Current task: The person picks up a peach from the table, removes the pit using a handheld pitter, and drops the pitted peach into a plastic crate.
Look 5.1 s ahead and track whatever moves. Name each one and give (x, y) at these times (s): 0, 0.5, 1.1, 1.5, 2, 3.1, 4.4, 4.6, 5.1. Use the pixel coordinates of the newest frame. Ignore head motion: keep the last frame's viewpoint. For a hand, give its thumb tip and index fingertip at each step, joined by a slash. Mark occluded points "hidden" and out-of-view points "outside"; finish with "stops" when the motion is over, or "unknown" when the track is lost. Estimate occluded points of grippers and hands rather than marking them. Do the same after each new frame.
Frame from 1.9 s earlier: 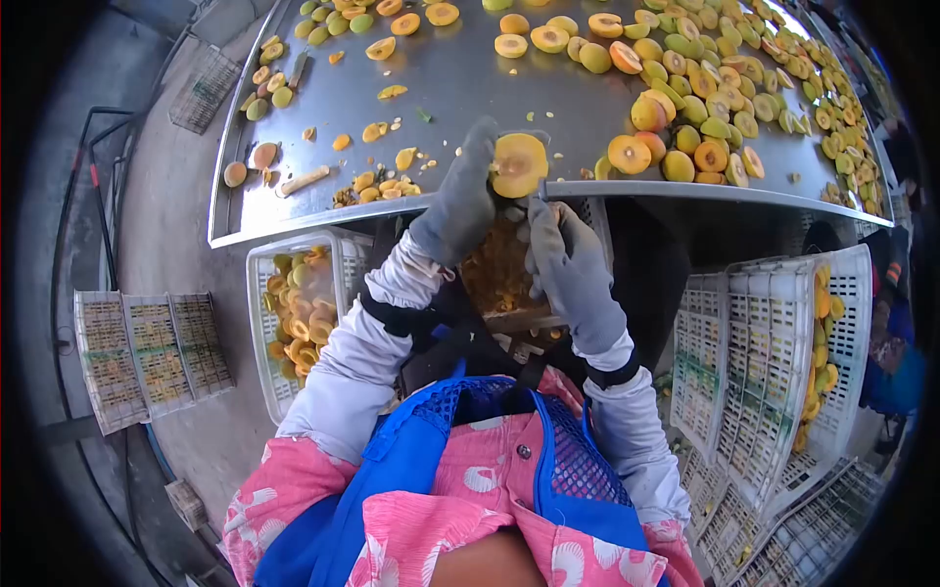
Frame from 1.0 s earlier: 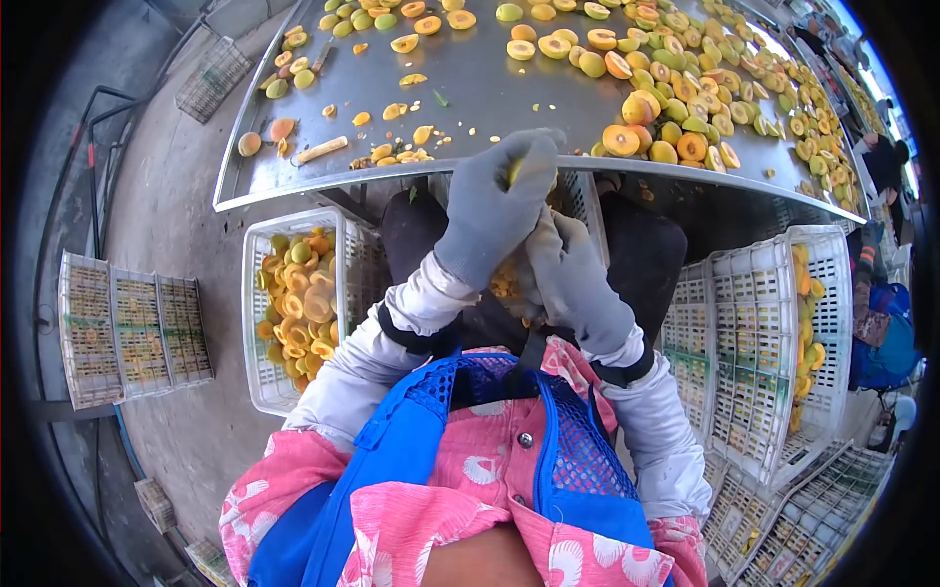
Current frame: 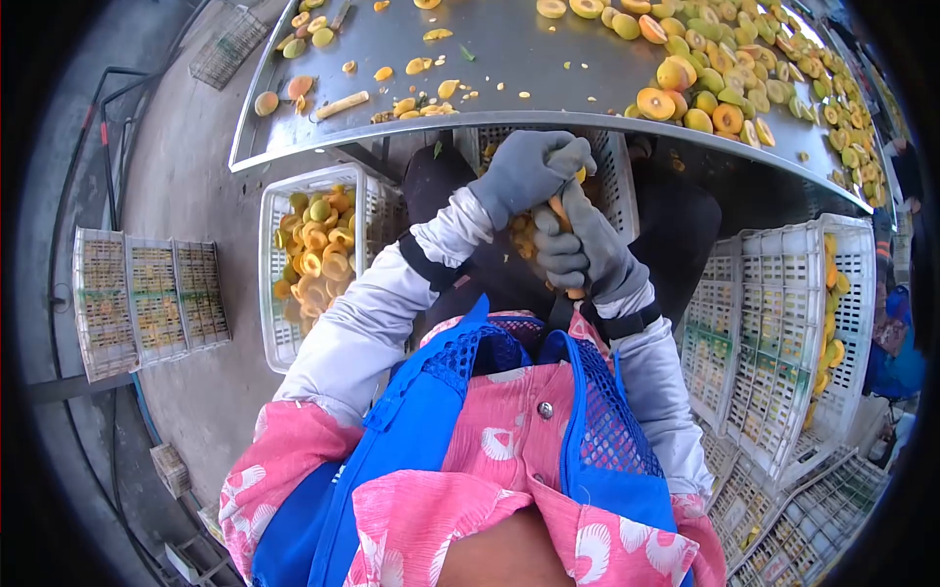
wooden-handled peach pitter: (558, 208) (561, 191) (563, 184) (614, 114) (590, 134) (580, 184) (658, 142) (639, 134) (590, 151)
yellow peach half: (551, 7) (551, 7) (551, 7) (591, 47) (593, 107) (594, 141) hidden hidden hidden
orange peach half: (655, 104) (655, 104) (655, 104) (655, 104) (655, 104) (655, 104) (642, 101) (634, 98) (590, 120)
left hand: (584, 146)/(584, 169) (365, 199)/(348, 192) (542, 4)/outside (595, 38)/(597, 46) (574, 74)/(599, 86) (590, 107)/(600, 140) (648, 101)/(634, 86) (637, 99)/(638, 85) (574, 92)/(608, 92)
right hand: (573, 175)/(554, 227) (576, 162)/(556, 213) (557, 187)/(568, 199) (602, 118)/(598, 132) (576, 143)/(580, 152) (596, 146)/(575, 208) (657, 147)/(642, 167) (625, 135)/(620, 151) (579, 163)/(582, 155)

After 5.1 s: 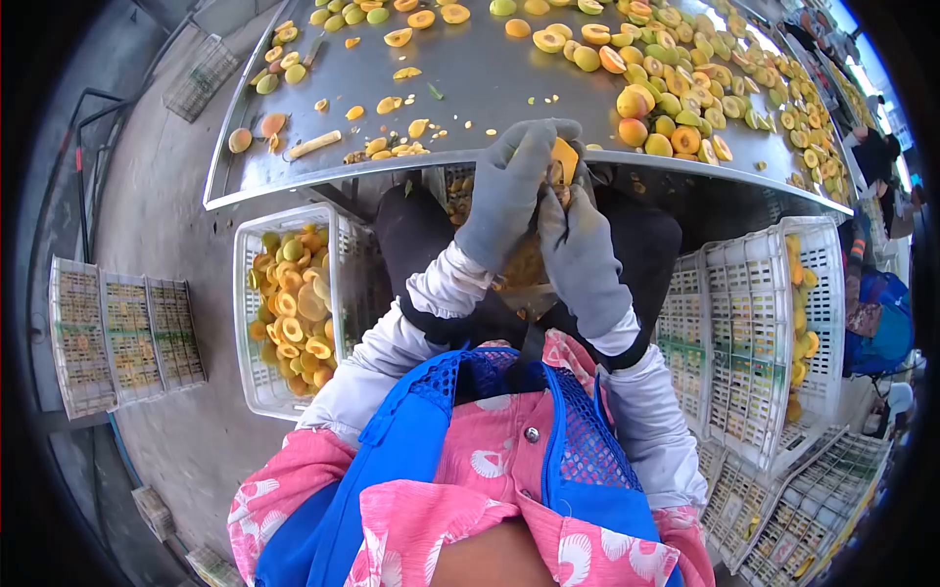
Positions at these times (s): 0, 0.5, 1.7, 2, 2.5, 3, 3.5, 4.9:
wooden-handled peach pitter: (558, 186) (547, 208) (558, 202) (550, 219) (551, 200) (559, 200) (559, 222) (524, 251)
orange peach half: (560, 160) (533, 163) (557, 161) (542, 149) (547, 153) (569, 165) (567, 170) (263, 321)
left hand: (544, 134)/(575, 132) (556, 148)/(562, 144) (569, 130)/(574, 143) (558, 132)/(567, 119) (566, 131)/(572, 131) (557, 134)/(590, 141) (557, 138)/(589, 147) (257, 313)/(251, 314)
right hand: (549, 199)/(551, 191) (542, 196)/(521, 222) (546, 187)/(532, 224) (536, 180)/(544, 221) (546, 180)/(530, 216) (554, 175)/(541, 226) (564, 176)/(548, 226) (516, 260)/(532, 252)

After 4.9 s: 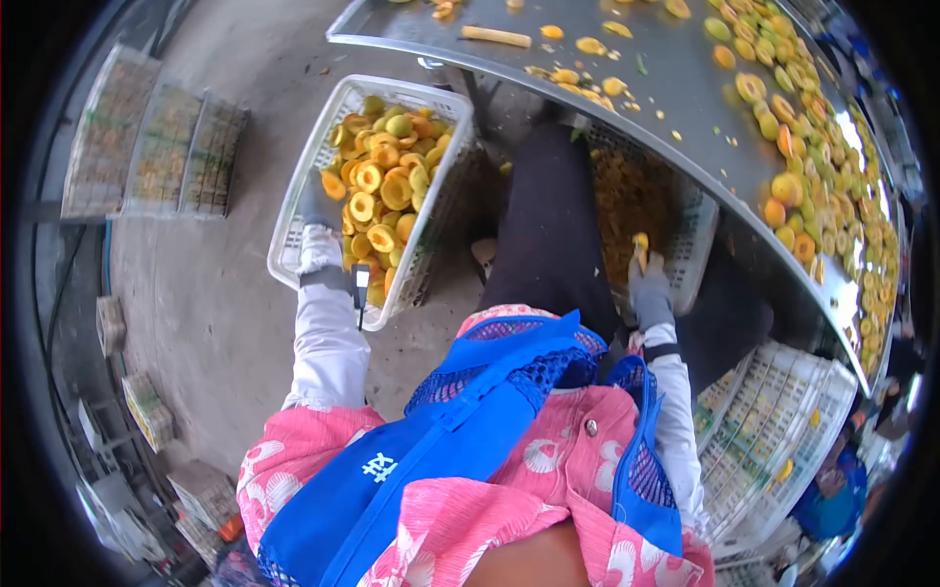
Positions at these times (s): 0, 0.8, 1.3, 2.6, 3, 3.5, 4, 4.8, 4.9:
wooden-handled peach pitter: (642, 255) (648, 252) hidden (710, 258) (716, 277) (722, 295) (696, 281) (764, 262) (777, 247)
blushed yellow peach half: (786, 191) (786, 191) hidden (728, 235) (727, 251) (736, 257) hidden hidden hidden
yellow peach half: (801, 195) (801, 195) (801, 195) (801, 195) (801, 195) (801, 195) (801, 195) (777, 173) (786, 185)
left hand: (333, 173)/(322, 171) (779, 183)/(779, 172) unknown
right hand: (633, 260)/(646, 260) (636, 279)/(646, 264) unknown

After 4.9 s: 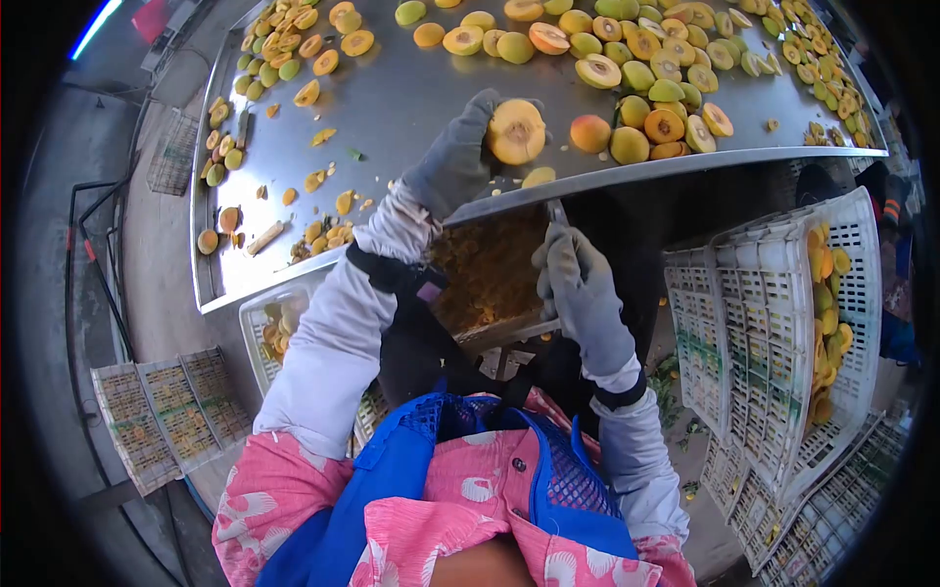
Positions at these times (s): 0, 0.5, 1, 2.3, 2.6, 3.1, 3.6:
wooden-handled peach pitter: (558, 220) (486, 299) (467, 340) (508, 266) (547, 237) (481, 281) (457, 327)
yellow peach half: (515, 132) (440, 304) (427, 336) hidden hidden hidden hidden
yellow peach half: (463, 40) (463, 40) (463, 40) (463, 40) (461, 82) (458, 218) (421, 303)
left hand: (502, 103)/(532, 109) (426, 258)/(472, 248) (423, 293)/(462, 282) (421, 83)/(414, 72) (478, 50)/(451, 22) (459, 225)/(471, 205) (370, 276)/(435, 254)
right hand: (552, 240)/(544, 266) (464, 310)/(489, 309) (451, 343)/(469, 354) (500, 266)/(488, 277) (544, 245)/(511, 254) (461, 308)/(459, 305) (446, 345)/(463, 338)

